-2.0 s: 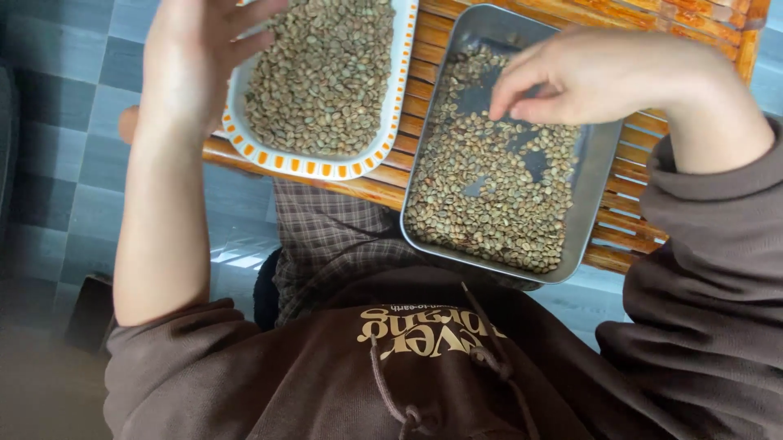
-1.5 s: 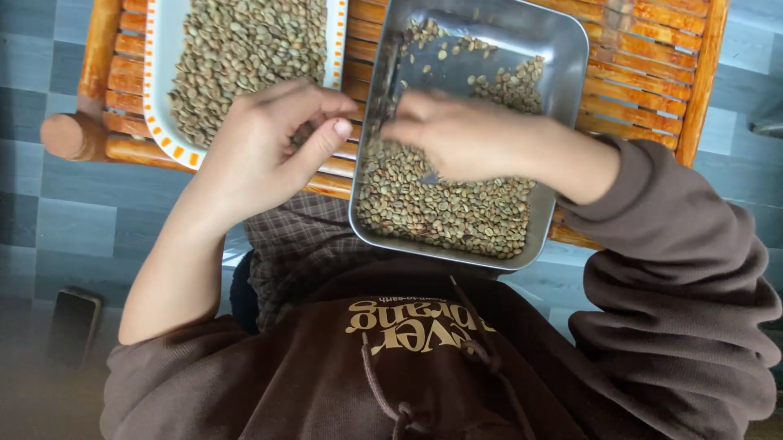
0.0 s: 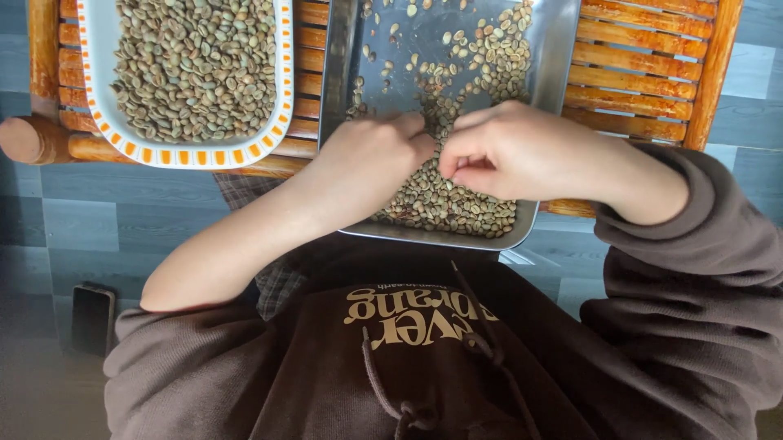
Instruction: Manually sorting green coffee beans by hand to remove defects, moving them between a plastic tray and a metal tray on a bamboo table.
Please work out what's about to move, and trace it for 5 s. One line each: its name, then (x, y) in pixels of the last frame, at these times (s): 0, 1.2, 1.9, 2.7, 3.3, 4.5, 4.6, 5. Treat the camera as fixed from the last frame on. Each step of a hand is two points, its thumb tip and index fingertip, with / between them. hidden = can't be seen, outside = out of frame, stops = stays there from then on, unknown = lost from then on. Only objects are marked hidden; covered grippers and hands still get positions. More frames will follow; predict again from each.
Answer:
left hand: (403, 153)/(413, 151) (390, 136)/(403, 134) (416, 188)/(406, 182) (413, 181)/(419, 182) (369, 159)/(369, 159) (381, 145)/(374, 143) (380, 143)/(372, 142) (360, 118)/(376, 110)
right hand: (462, 172)/(458, 177) (450, 208)/(443, 206) (463, 189)/(455, 193) (477, 157)/(470, 169) (448, 188)/(445, 198) (411, 160)/(409, 160) (408, 164)/(411, 163) (417, 155)/(419, 159)

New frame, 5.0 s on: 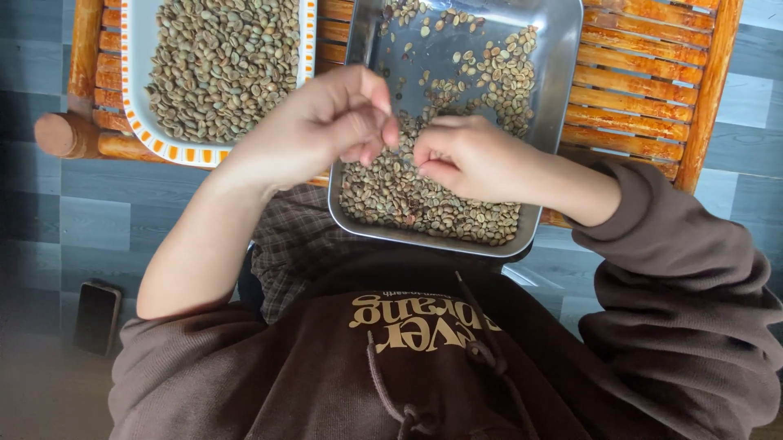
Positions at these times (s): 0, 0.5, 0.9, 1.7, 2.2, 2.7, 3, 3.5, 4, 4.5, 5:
left hand: (376, 126)/(392, 118) (391, 155)/(392, 152) (397, 156)/(396, 158) (418, 152)/(411, 154) (415, 128)/(425, 145) (424, 179)/(420, 169) (415, 136)/(418, 141) (438, 170)/(439, 158) (424, 143)/(429, 151) (415, 89)/(445, 112) (372, 47)/(382, 96)
right hand: (428, 164)/(429, 168) (472, 142)/(470, 138) (458, 174)/(460, 175) (485, 149)/(486, 154) (467, 183)/(470, 177) (466, 191)/(466, 189) (459, 195)/(463, 191) (501, 154)/(491, 163) (489, 189)/(484, 186) (475, 144)/(466, 148) (499, 95)/(461, 91)

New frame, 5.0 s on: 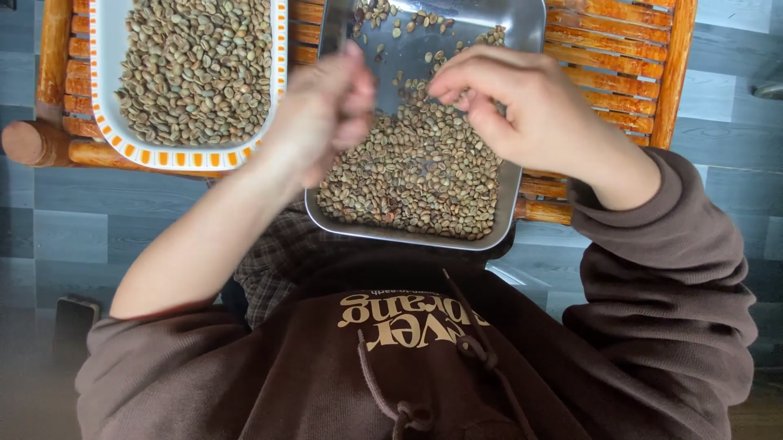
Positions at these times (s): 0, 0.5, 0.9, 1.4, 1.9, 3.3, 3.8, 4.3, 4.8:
left hand: (350, 51)/(362, 99) (255, 38)/(243, 33) (359, 86)/(359, 76) (385, 161)/(391, 147) (385, 146)/(391, 148) (389, 162)/(387, 162) (429, 219)/(421, 193) (400, 123)/(388, 122) (379, 155)/(384, 155)
right hand: (475, 96)/(439, 92) (449, 157)/(410, 155) (438, 152)/(412, 162) (425, 166)/(421, 160) (443, 150)/(435, 160) (435, 180)/(434, 179) (448, 122)/(437, 144) (442, 183)/(433, 184) (429, 184)/(432, 190)

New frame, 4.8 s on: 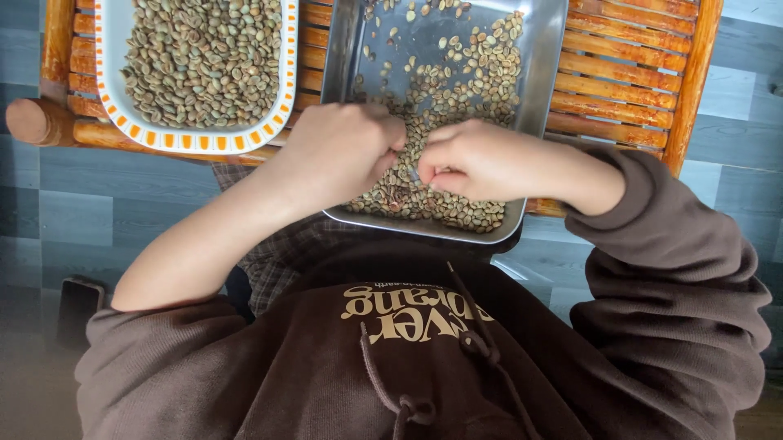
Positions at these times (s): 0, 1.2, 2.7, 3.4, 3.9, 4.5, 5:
small handful of green coffee beans: hidden hidden hidden (391, 131) (392, 125) (393, 116) (403, 135)
left hand: (386, 148)/(391, 148) (389, 173)/(387, 163) (398, 156)/(393, 143) (399, 88)/(425, 114) (352, 46)/(358, 96) (381, 56)/(426, 86) (396, 80)/(427, 102)
right hand: (437, 179)/(439, 184) (431, 139)/(423, 142) (462, 167)/(453, 166) (457, 145)/(461, 150) (489, 103)/(456, 100) (427, 124)/(415, 119) (429, 132)/(412, 119)

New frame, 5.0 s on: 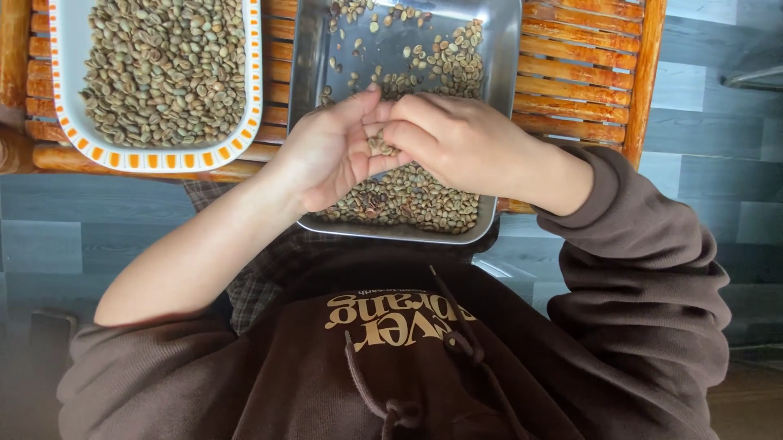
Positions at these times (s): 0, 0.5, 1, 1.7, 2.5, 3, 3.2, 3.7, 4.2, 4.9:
small handful of green coffee beans: (380, 144) (346, 112) hidden hidden hidden hidden hidden hidden hidden hidden
left hand: (371, 92)/(402, 112) (339, 60)/(364, 91) (176, 33)/(170, 18) (387, 139)/(393, 128) (392, 153)/(404, 139) (377, 109)/(385, 106) (356, 91)/(375, 94) (348, 145)/(335, 145) (366, 137)/(350, 126) (367, 162)/(360, 150)
right hand: (405, 140)/(388, 129) (445, 100)/(443, 102) (476, 210)/(453, 220) (443, 109)/(439, 113) (453, 93)/(440, 94) (460, 145)/(457, 145) (454, 140)/(455, 146) (389, 168)/(381, 159) (404, 134)/(392, 136) (411, 135)/(397, 139)

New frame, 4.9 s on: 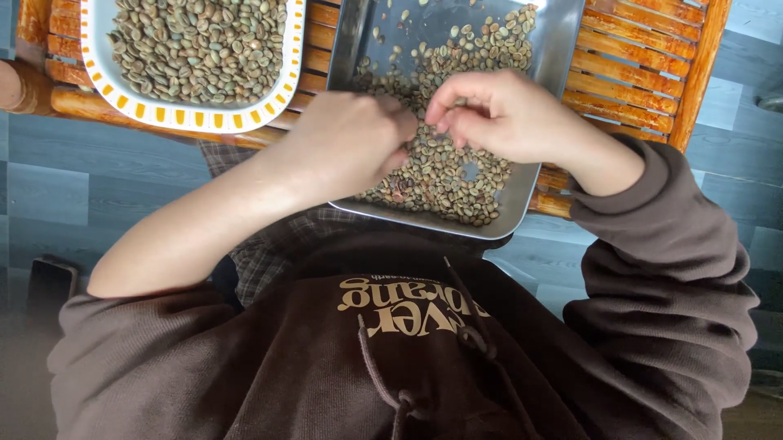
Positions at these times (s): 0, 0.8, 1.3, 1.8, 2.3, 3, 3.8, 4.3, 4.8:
small handful of green coffee beans: hidden hidden hidden hidden hidden (428, 103) (406, 92) (427, 121) hidden
left hand: (399, 147)/(394, 134) (382, 90)/(393, 98) (385, 137)/(383, 133) (402, 104)/(412, 104) (428, 157)/(431, 151) (416, 38)/(456, 89) (373, 8)/(430, 46) (431, 53)/(461, 106) (285, 25)/(287, 53)
right hand: (450, 124)/(435, 127) (423, 164)/(419, 164) (489, 102)/(475, 107) (456, 173)/(453, 170) (481, 130)/(475, 131) (488, 66)/(450, 49) (460, 76)/(446, 70) (449, 98)/(444, 95) (509, 128)/(491, 109)

